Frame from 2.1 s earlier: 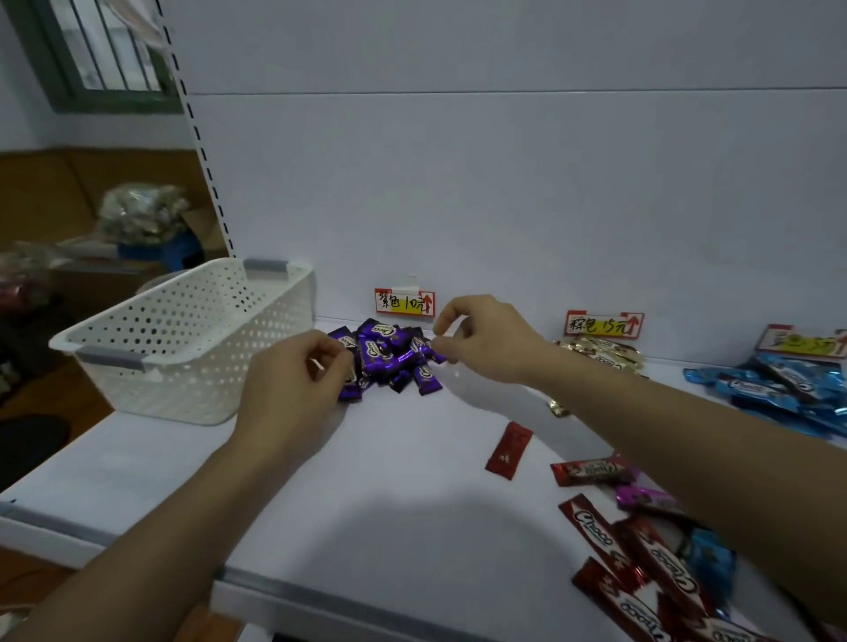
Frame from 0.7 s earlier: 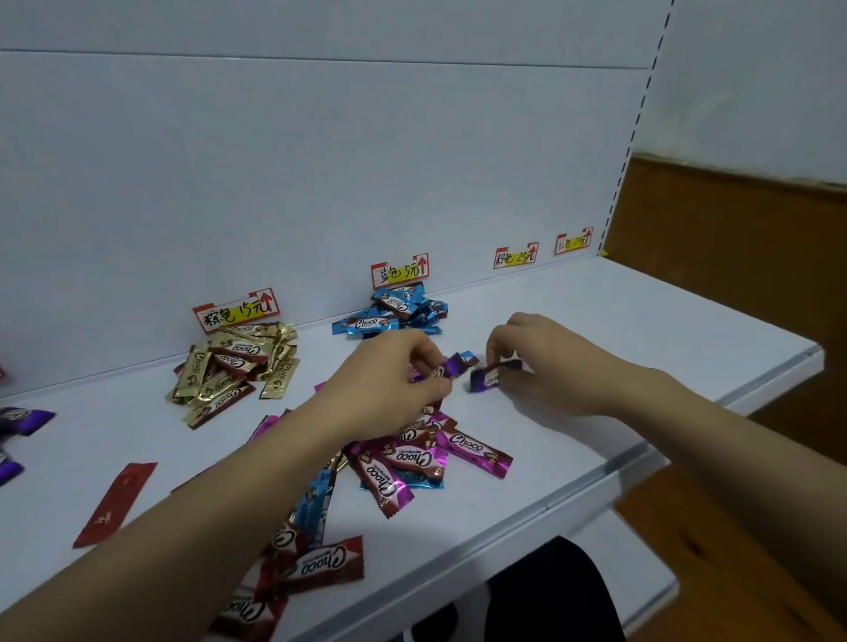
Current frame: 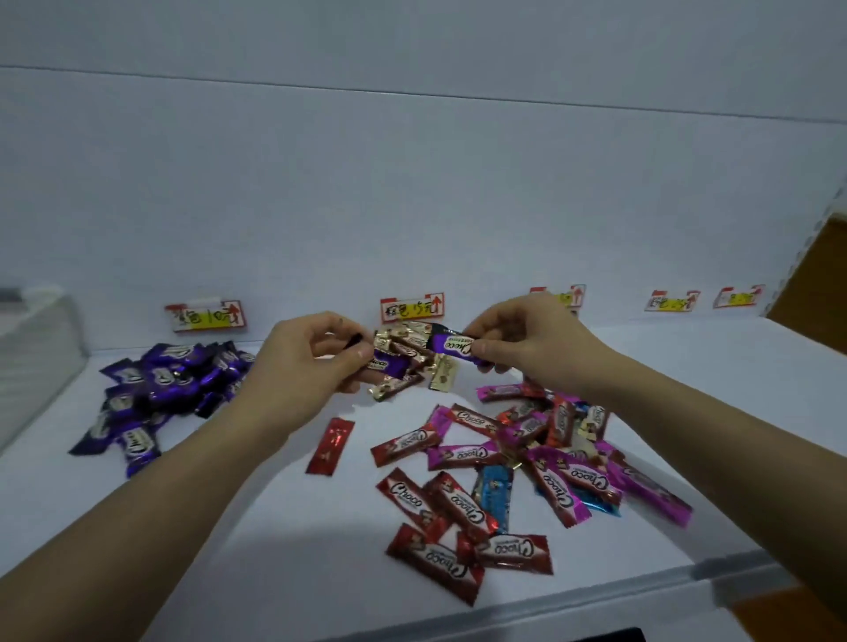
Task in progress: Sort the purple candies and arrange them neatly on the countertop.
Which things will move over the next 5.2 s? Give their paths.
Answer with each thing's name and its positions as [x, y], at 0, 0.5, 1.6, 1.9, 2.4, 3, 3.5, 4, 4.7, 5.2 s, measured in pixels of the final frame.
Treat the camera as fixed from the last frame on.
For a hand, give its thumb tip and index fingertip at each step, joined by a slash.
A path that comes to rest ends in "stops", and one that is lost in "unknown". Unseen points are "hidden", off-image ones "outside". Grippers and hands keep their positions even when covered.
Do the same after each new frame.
purple candy: [384, 360] [107, 378] [120, 380] [120, 380] hidden hidden hidden hidden hidden hidden
purple candy: [457, 345] [203, 348] [167, 357] [167, 357] [167, 357] [167, 357] [167, 357] [167, 357] [167, 357] hidden
gold candy: hidden hidden hidden hidden [498, 455] [495, 456] [416, 383] [385, 364] [405, 385] [405, 385]
gold candy: hidden hidden hidden hidden [510, 455] [515, 449] [466, 377] [401, 331] hidden hidden
left hand: [365, 347]/[371, 343] [76, 370]/[77, 370] [268, 406]/[276, 383] [399, 386]/[407, 365] [464, 457]/[472, 450] [517, 460]/[499, 440] [402, 355]/[412, 353] [367, 365]/[370, 365] [417, 394]/[429, 379] [491, 490]/[490, 465]
right hand: [473, 346]/[467, 338] [239, 342]/[236, 343] [361, 356]/[353, 361] [458, 378]/[447, 374] [520, 443]/[494, 432] [518, 458]/[508, 439] [494, 370]/[483, 366] [414, 325]/[422, 327] [483, 413]/[464, 412] [578, 512]/[556, 474]

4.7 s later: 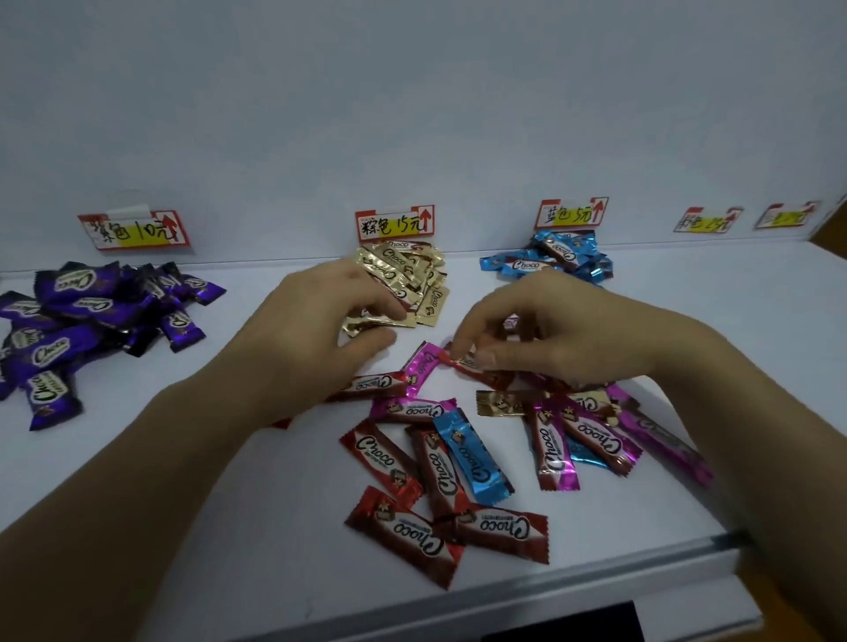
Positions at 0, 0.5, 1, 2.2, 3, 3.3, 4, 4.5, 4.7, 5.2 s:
blue candy: [471, 455] [488, 453] [495, 423] [530, 262] hidden hidden hidden hidden hidden hidden
blue candy: [585, 453] [585, 453] hidden [583, 242] [574, 246] [574, 246] [574, 246] hidden hidden hidden
blue candy: hidden hidden hidden [628, 333] [625, 329] [627, 305] [624, 304] [625, 301] [625, 302] [621, 296]
blue candy: hidden hidden hidden [608, 345] [608, 345] [566, 344] [605, 341] [575, 313] [566, 345] [557, 335]
left hand: [394, 330]/[410, 311] [480, 451]/[481, 417] [476, 417]/[468, 398] [532, 264]/[528, 259] [565, 370]/[570, 347] [559, 350]/[567, 341] [588, 347]/[583, 329] [609, 299]/[545, 314] [566, 293]/[529, 306] [538, 329]/[541, 326]
right hand: [476, 354]/[452, 353] [586, 478]/[561, 430] [587, 429]/[577, 422] [603, 224]/[606, 230] [627, 338]/[610, 308] [641, 316]/[632, 284] [633, 317]/[628, 292] [634, 314]/[632, 290] [634, 314]/[632, 290] [628, 310]/[634, 293]

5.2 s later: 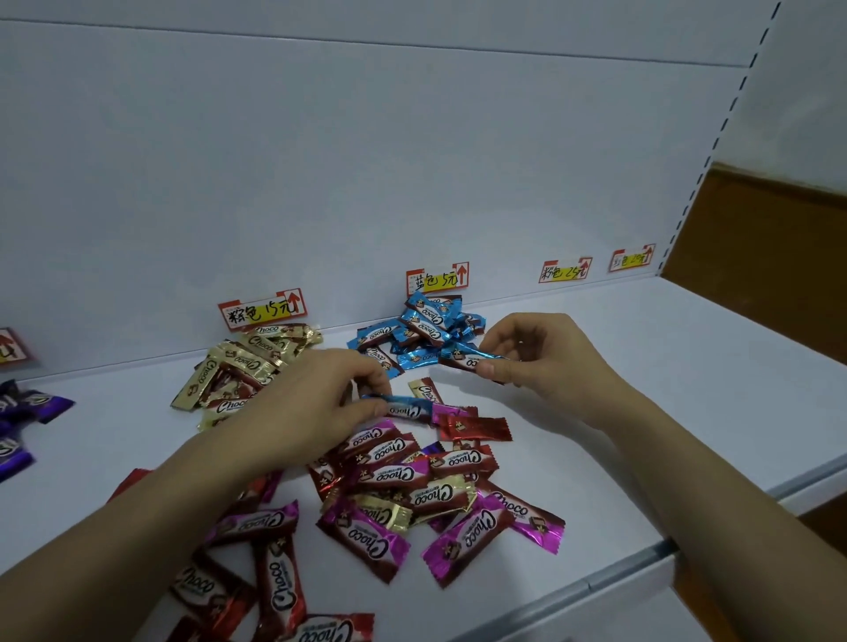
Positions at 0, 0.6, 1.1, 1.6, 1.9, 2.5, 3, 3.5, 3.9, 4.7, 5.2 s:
blue candy: [468, 357] [425, 305] [422, 315] hidden hidden hidden hidden hidden hidden hidden hidden
blue candy: [401, 408] [396, 327] hidden hidden hidden hidden hidden hidden hidden hidden hidden
gold candy: [425, 390] [425, 390] [415, 391] [416, 371] [403, 342] [261, 319] [259, 338] stops
gold candy: [380, 512] [380, 512] [380, 512] [365, 535] [345, 480] [185, 367] [190, 375] [200, 376] stops
gold candy: [438, 495] [438, 495] [438, 495] [438, 495] [438, 495] [438, 495] [438, 495] [438, 495] [438, 495] [362, 429] [364, 427]
gold candy: hidden hidden hidden hidden hidden hidden hidden hidden [404, 531] [404, 531] [383, 494]
left hand: [392, 401]/[394, 397] [394, 316]/[377, 321] [405, 469]/[405, 462] [391, 519]/[407, 500] [379, 473]/[405, 447] [203, 377]/[205, 371] [215, 372]/[221, 362] [372, 477]/[387, 467] [424, 509]/[427, 469] [332, 436]/[334, 436] [333, 434]/[333, 437]
right hand: [477, 369]/[481, 353] [435, 295]/[449, 300] [405, 396]/[428, 388] [406, 367]/[408, 363] [402, 342]/[407, 334] [281, 317]/[288, 316] [280, 320]/[295, 327] [417, 449]/[414, 448] [461, 470]/[442, 430] [416, 448]/[424, 439] [422, 471]/[420, 473]

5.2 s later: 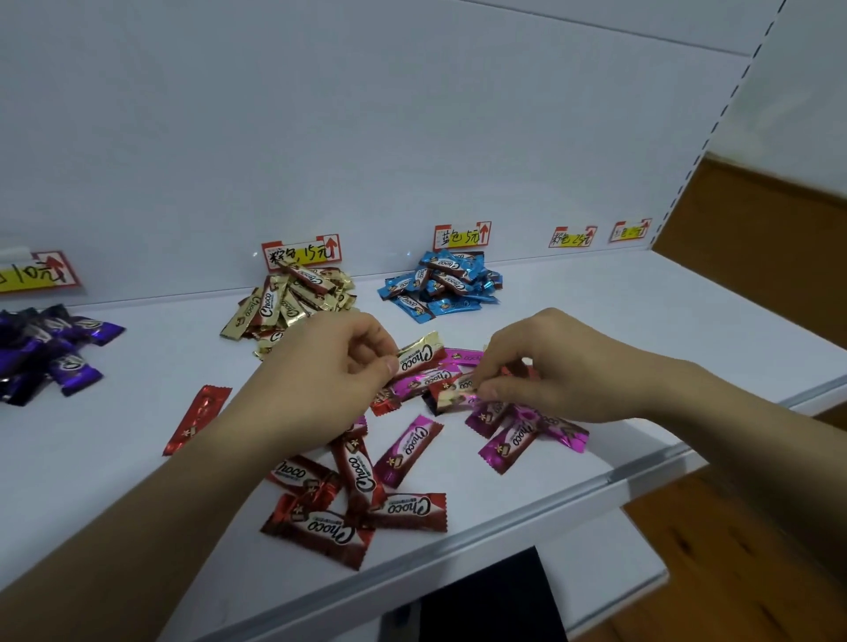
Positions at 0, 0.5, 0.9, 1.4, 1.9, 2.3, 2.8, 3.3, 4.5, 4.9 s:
gold candy: [414, 356] [267, 298] [260, 298] hidden hidden hidden hidden hidden hidden hidden
gold candy: [462, 393] [323, 270] [287, 282] [288, 278] hidden hidden hidden hidden hidden hidden
gold candy: hidden hidden hidden hidden hidden [492, 385] [485, 394] [382, 292] [289, 283] [289, 283]
red candy: [518, 374] [518, 374] [518, 374] [518, 374] [511, 387] [519, 392] [515, 383] [515, 383] hidden hidden
red candy: hidden [464, 387] [464, 387] [464, 387] [464, 387] [463, 398] [422, 409] [402, 405] [399, 405] [393, 395]
left hand: [397, 356]/[399, 357] [241, 291]/[246, 286] [251, 295]/[239, 302] [339, 340]/[339, 322] [398, 372]/[423, 343] [451, 402]/[480, 374] [418, 389]/[423, 395] [352, 357]/[361, 347] [395, 437]/[400, 397] [401, 414]/[402, 389]
right hand: [476, 388]/[470, 392] [352, 278]/[342, 272] [298, 273]/[318, 277] [399, 322]/[391, 322] [521, 351]/[473, 358] [505, 374]/[471, 367] [495, 379]/[482, 378] [411, 274]/[400, 266] [429, 427]/[412, 399] [419, 379]/[400, 374]

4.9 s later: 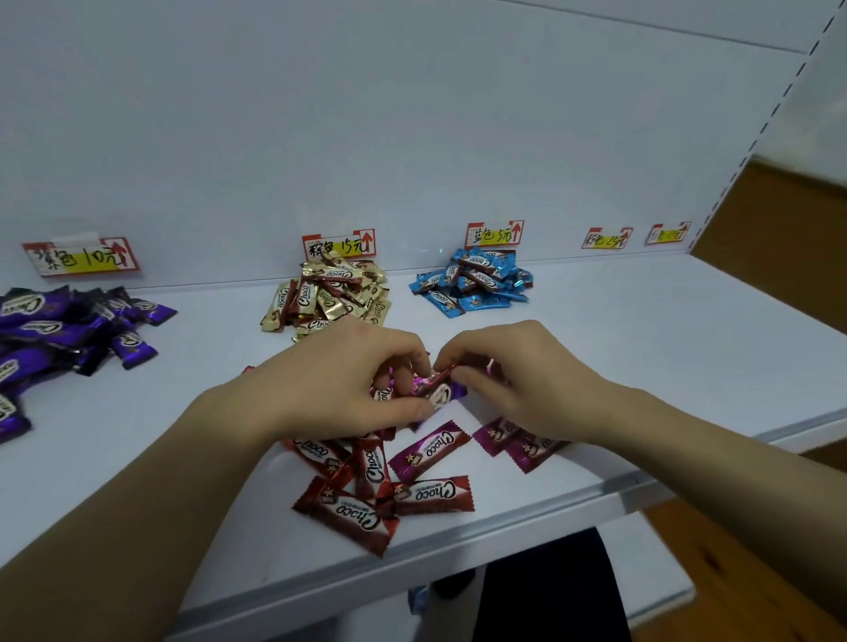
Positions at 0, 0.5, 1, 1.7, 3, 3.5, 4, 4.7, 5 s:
purple candy: [441, 394] [435, 408] [444, 395] [56, 312] [146, 367] stops
pink candy: hidden hidden hidden hidden [364, 378] [411, 323] [429, 333] [420, 326] [414, 320]
pink candy: hidden [432, 376] [432, 376] [432, 376] [432, 376] [432, 376] [439, 336] [419, 327] [414, 323]
pink candy: [481, 368] [481, 368] [481, 368] [481, 368] [481, 368] [481, 368] [481, 368] [470, 364] [461, 345]
red candy: [423, 384] [402, 359] hidden hidden hidden hidden hidden hidden hidden
left hand: [432, 401]/[433, 378] [398, 353]/[391, 355] [438, 404]/[442, 379] [20, 316]/[35, 317] [323, 398]/[324, 376] [387, 319]/[393, 322] [396, 329]/[404, 330] [393, 322]/[393, 322] [387, 317]/[390, 314]
right hand: [450, 369]/[431, 364] [446, 400]/[444, 382] [454, 374]/[447, 380] [283, 331]/[269, 335] [382, 365]/[374, 373] [445, 348]/[434, 338] [458, 325]/[453, 315] [468, 375]/[469, 362] [474, 328]/[454, 327]

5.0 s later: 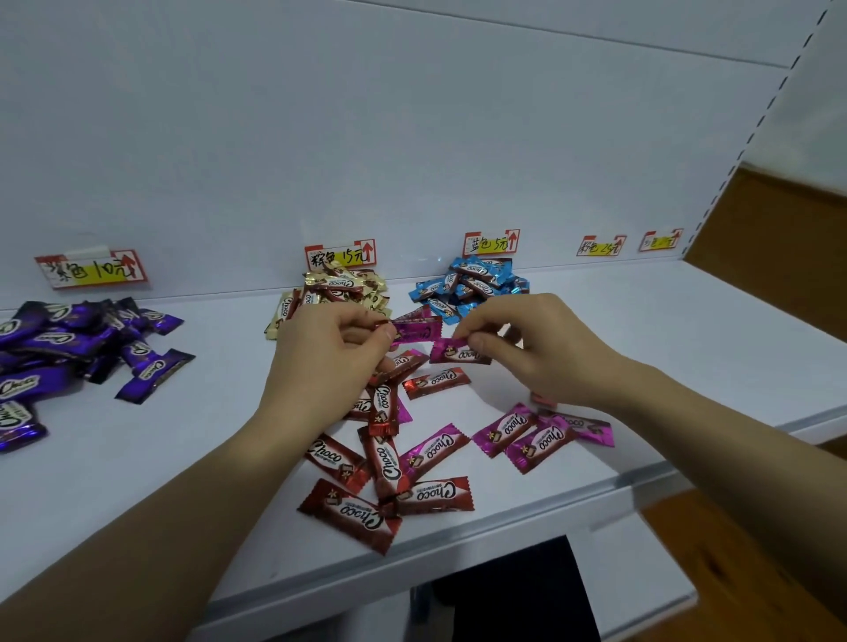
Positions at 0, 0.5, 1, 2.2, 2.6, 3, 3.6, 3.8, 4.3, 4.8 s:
pink candy: [414, 327] [435, 347] [426, 342] hidden hidden hidden hidden hidden hidden hidden
pink candy: [414, 330] [435, 347] [426, 342] hidden hidden hidden hidden hidden hidden hidden
pink candy: [459, 351] [433, 337] [427, 340] hidden hidden hidden hidden hidden hidden hidden
pink candy: [504, 429] [504, 429] [482, 417] hidden hidden hidden hidden hidden hidden hidden
pink candy: [539, 443] [539, 443] [539, 443] [535, 439] [532, 436] [523, 338] [478, 351] [542, 363] [578, 419] [556, 418]
pink candy: [433, 451] [433, 451] [433, 451] [433, 451] [452, 426] [455, 367] [474, 355] [542, 365] [579, 423] [562, 423]
left hand: [388, 324]/[391, 321] [411, 350]/[417, 339] [400, 342]/[399, 342] [457, 453]/[454, 412] [461, 431]/[450, 421] [471, 346]/[465, 349] [458, 359]/[460, 353] [456, 376]/[464, 377] [451, 400]/[469, 395] [448, 393]/[467, 389]
right hand: [472, 334]/[453, 333] [443, 336]/[449, 326] [495, 407]/[493, 399] [556, 434]/[525, 414] [546, 437]/[525, 419] [540, 355]/[518, 343] [487, 364]/[466, 364] [554, 371]/[532, 353] [584, 427]/[561, 388] [563, 431]/[553, 397]

